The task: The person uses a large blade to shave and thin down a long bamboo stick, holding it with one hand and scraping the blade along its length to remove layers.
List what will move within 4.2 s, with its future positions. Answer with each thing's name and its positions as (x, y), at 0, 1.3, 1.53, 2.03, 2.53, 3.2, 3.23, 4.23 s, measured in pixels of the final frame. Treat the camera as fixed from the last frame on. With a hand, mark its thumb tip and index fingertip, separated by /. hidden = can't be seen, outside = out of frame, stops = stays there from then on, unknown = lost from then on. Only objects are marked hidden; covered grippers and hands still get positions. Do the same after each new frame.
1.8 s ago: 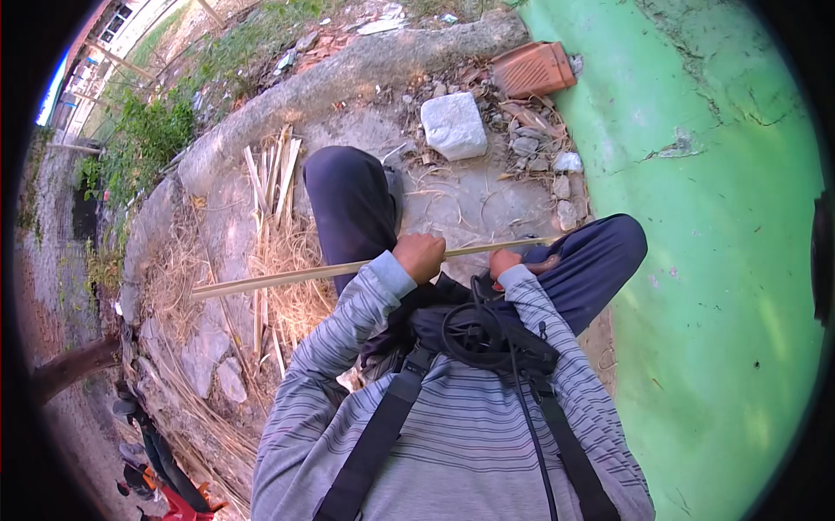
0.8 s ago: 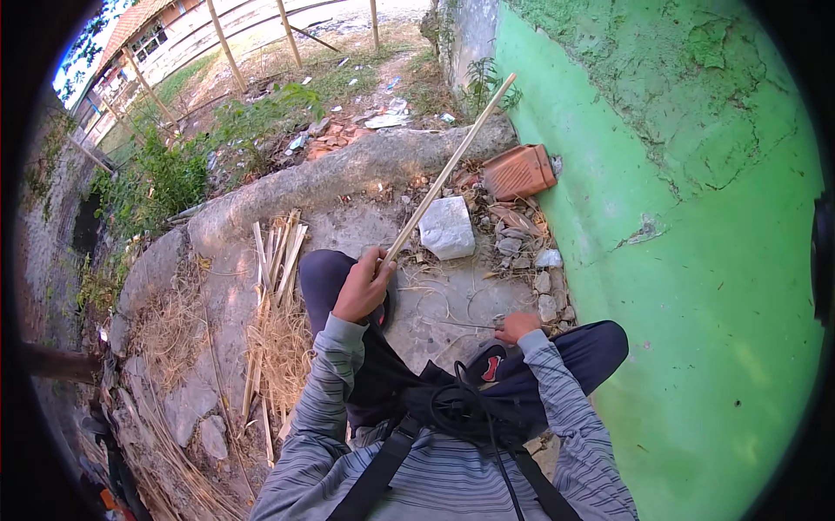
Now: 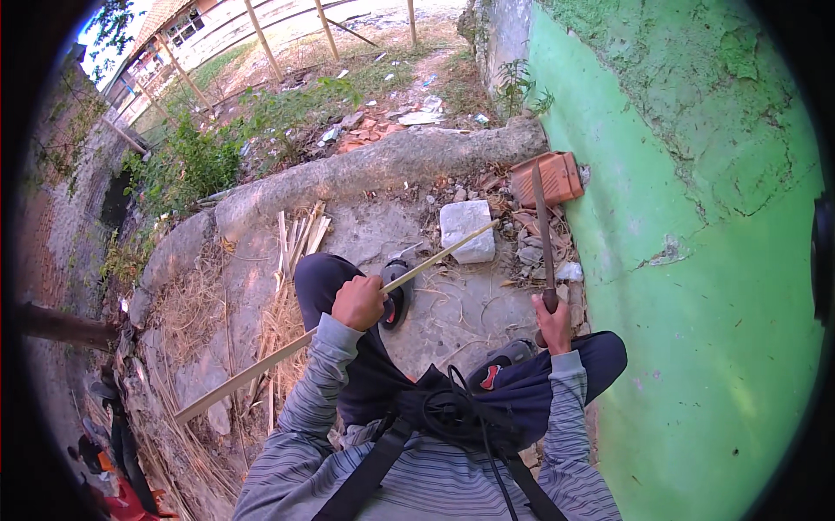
long bamboo stick: (389, 287) (356, 319) (327, 303) (320, 281) (377, 113) (514, 104) (512, 98) (312, 313)
machete with wooden handle: (544, 237) (480, 209) (479, 205) (451, 193) (539, 134) (586, 111) (588, 103) (478, 215)
left hand: (383, 298)/(377, 294) (370, 408)/(393, 397) (380, 351)/(367, 290) (218, 269)/(263, 266) (426, 292)/(395, 232) (439, 257)/(444, 261) (434, 253)/(439, 256) (279, 322)/(269, 321)
right hand: (536, 297)/(537, 308) (468, 288)/(479, 289) (466, 283)/(478, 285) (446, 278)/(458, 275) (466, 238)/(484, 236) (528, 132)/(535, 141) (528, 132)/(534, 143) (468, 288)/(477, 290)

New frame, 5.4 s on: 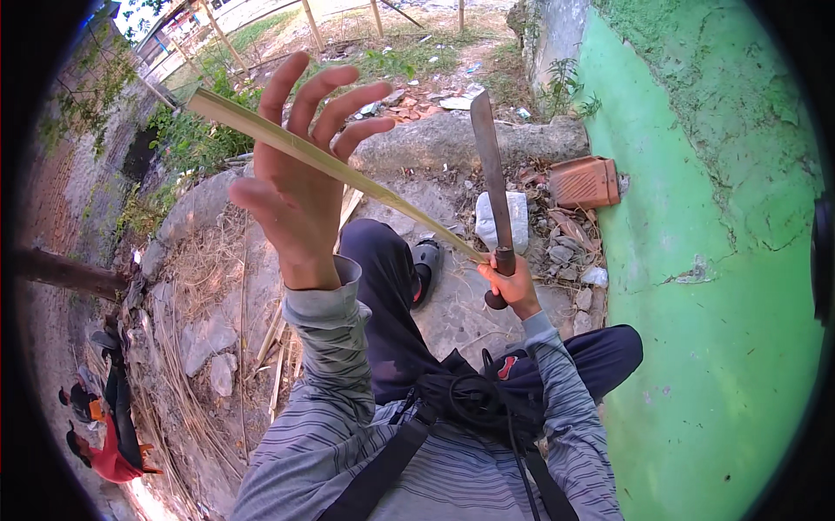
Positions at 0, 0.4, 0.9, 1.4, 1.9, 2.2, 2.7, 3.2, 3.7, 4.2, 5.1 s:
long bamboo stick: (359, 181) (408, 203) (411, 211) (418, 225) (430, 228) (431, 233) (423, 241) (431, 249) (423, 259) (413, 270) (403, 273)
machete with wooden handle: (494, 185) (533, 184) (425, 232) (421, 238) (425, 235) (441, 239) (481, 264) (474, 258) (477, 263) (470, 266) (494, 284)
left hand: (230, 203)/(301, 63) (218, 144)/(331, 111) (205, 159)/(305, 106) (200, 173)/(300, 118) (204, 179)/(312, 125) (201, 186)/(311, 129) (192, 202)/(284, 161) (189, 208)/(274, 205) (180, 236)/(258, 234) (171, 275)/(244, 280) (161, 291)/(228, 271)
right hand: (483, 269)/(494, 269) (530, 287)/(535, 290) (479, 334)/(489, 322) (481, 340)/(487, 326) (481, 327)/(489, 318) (483, 321)/(492, 317) (500, 320)/(508, 318) (487, 322)/(495, 324) (478, 326)/(484, 333) (481, 324)/(489, 330) (494, 327)/(498, 334)

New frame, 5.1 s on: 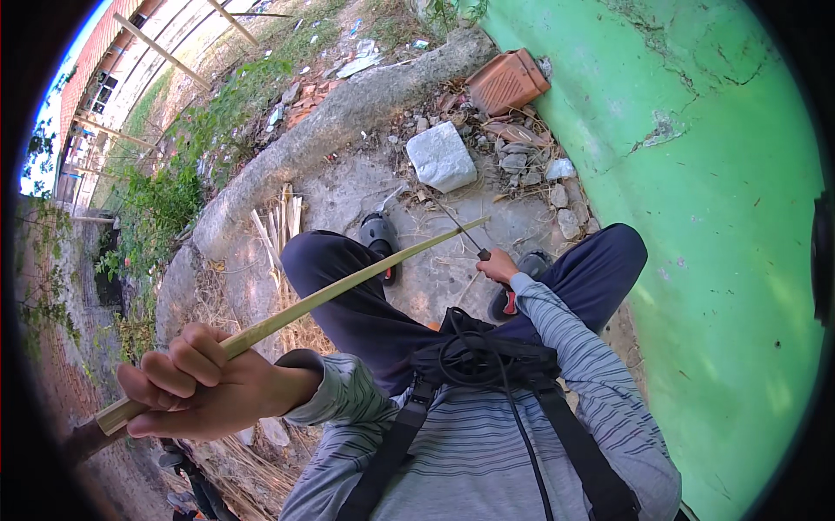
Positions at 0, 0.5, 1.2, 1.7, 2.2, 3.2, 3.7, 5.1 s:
long bamboo stick: (307, 305) (303, 280) (323, 304) (312, 295) (248, 329) (269, 302) (270, 301) (284, 312)
machete with wooden handle: (458, 225) (460, 225) (461, 220) (473, 228) (442, 221) (429, 196) (440, 208) (419, 203)
left hand: (136, 439)/(162, 398) (308, 340)/(262, 245) (365, 244)/(390, 273) (345, 246)/(373, 273) (296, 275)/(340, 293) (282, 233)/(319, 253) (268, 259)/(309, 272) (287, 254)/(323, 274)
right hand: (478, 266)/(485, 272) (475, 264)/(484, 269) (478, 262)/(487, 265) (484, 262)/(490, 265) (472, 263)/(479, 262) (448, 234)/(462, 237) (451, 236)/(462, 237) (458, 240)/(466, 239)

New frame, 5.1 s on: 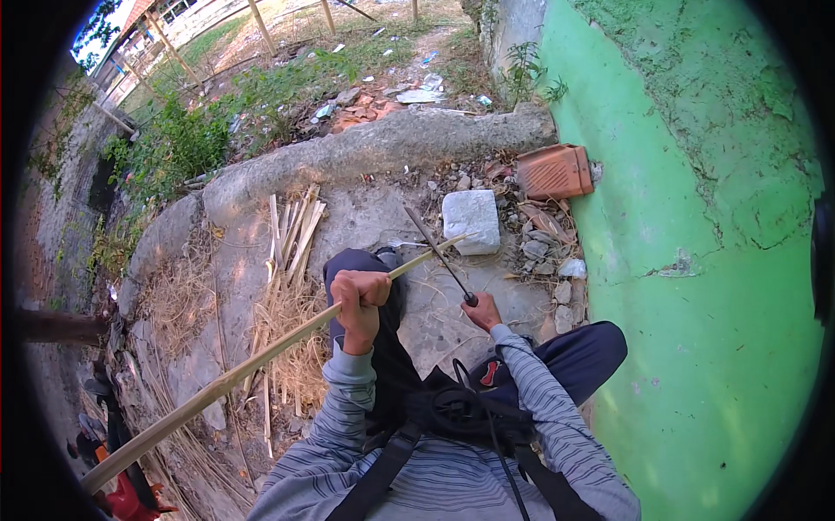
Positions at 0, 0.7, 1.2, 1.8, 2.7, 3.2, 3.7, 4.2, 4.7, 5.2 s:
long bamboo stick: (307, 328) (280, 317) (284, 313) (292, 312) (289, 316) (291, 316) (294, 312) (290, 314) (289, 308) (290, 294)
machete with wooden handle: (441, 257) (441, 257) (466, 268) (472, 269) (465, 274) (478, 275) (478, 270) (462, 267) (477, 277) (485, 278)
left hand: (336, 276)/(356, 304) (310, 262)/(338, 295) (317, 259)/(345, 291) (323, 257)/(347, 290) (326, 257)/(348, 292) (324, 261)/(347, 294) (321, 259)/(344, 294) (315, 261)/(339, 295) (304, 263)/(331, 295) (304, 251)/(332, 284)
right hand: (465, 304)/(472, 305) (464, 308)/(470, 311) (462, 310)/(467, 315) (470, 310)/(476, 315) (470, 311)/(478, 315) (477, 311)/(483, 318) (486, 311)/(492, 314) (476, 313)/(483, 315) (475, 315)/(478, 319) (482, 314)/(486, 318)

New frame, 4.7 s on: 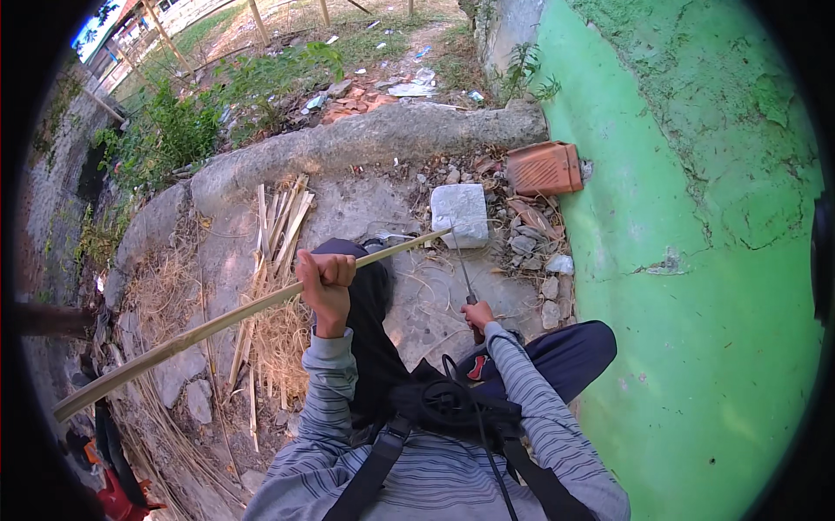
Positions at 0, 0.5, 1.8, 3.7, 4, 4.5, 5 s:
long bamboo stick: (277, 298) (278, 283) (291, 292) (377, 352) (375, 359) (377, 368) (380, 367)
machete with wooden handle: (463, 271) (471, 272) (458, 257) (433, 245) (423, 251) (422, 249) (432, 245)
left hand: (293, 252)/(319, 285) (293, 240)/(321, 274) (310, 246)/(331, 281) (419, 336)/(393, 343) (420, 340)/(392, 346) (429, 343)/(397, 351) (427, 342)/(400, 351)
right hand: (461, 309)/(465, 314) (468, 308)/(472, 312) (474, 301)/(479, 307) (452, 300)/(460, 305) (443, 305)/(451, 308) (442, 308)/(450, 310) (446, 303)/(454, 305)

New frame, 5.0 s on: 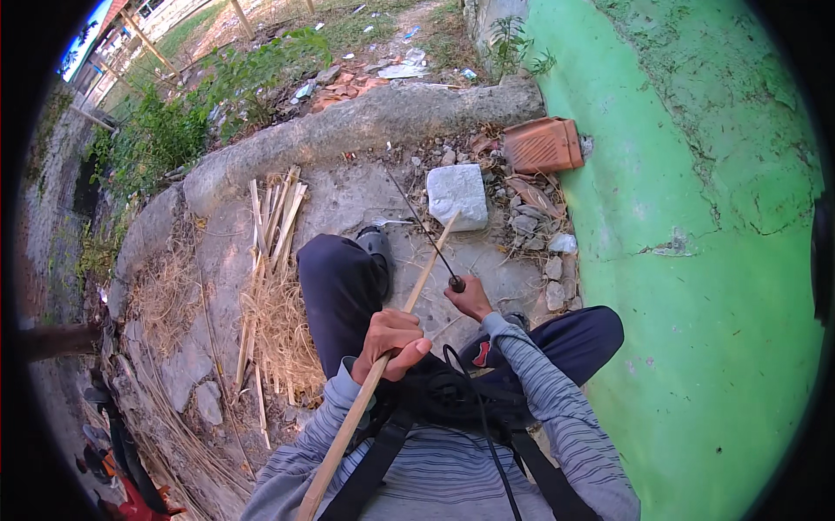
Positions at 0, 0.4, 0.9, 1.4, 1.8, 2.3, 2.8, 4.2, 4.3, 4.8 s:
long bamboo stick: (376, 370) (379, 374) (380, 371) (357, 358) (361, 363) (367, 358) (352, 352) (319, 326) (326, 330) (338, 337)
machete with wooden handle: (427, 232) (413, 245) (424, 233) (424, 226) (446, 242) (452, 227) (456, 232) (444, 253) (446, 252) (448, 234)
left hand: (422, 342)/(397, 351) (426, 346)/(399, 356) (426, 343)/(399, 353) (390, 319)/(383, 340) (395, 316)/(388, 335) (405, 321)/(390, 337) (391, 315)/(380, 333) (320, 274)/(349, 304) (325, 276)/(352, 307) (355, 283)/(368, 313)
right hand: (445, 291)/(454, 293) (441, 295)/(450, 295) (442, 288)/(450, 289) (444, 283)/(451, 286) (449, 277)/(455, 282) (457, 276)/(462, 281) (459, 280)/(465, 287) (440, 285)/(446, 290) (443, 283)/(449, 289) (448, 280)/(454, 286)

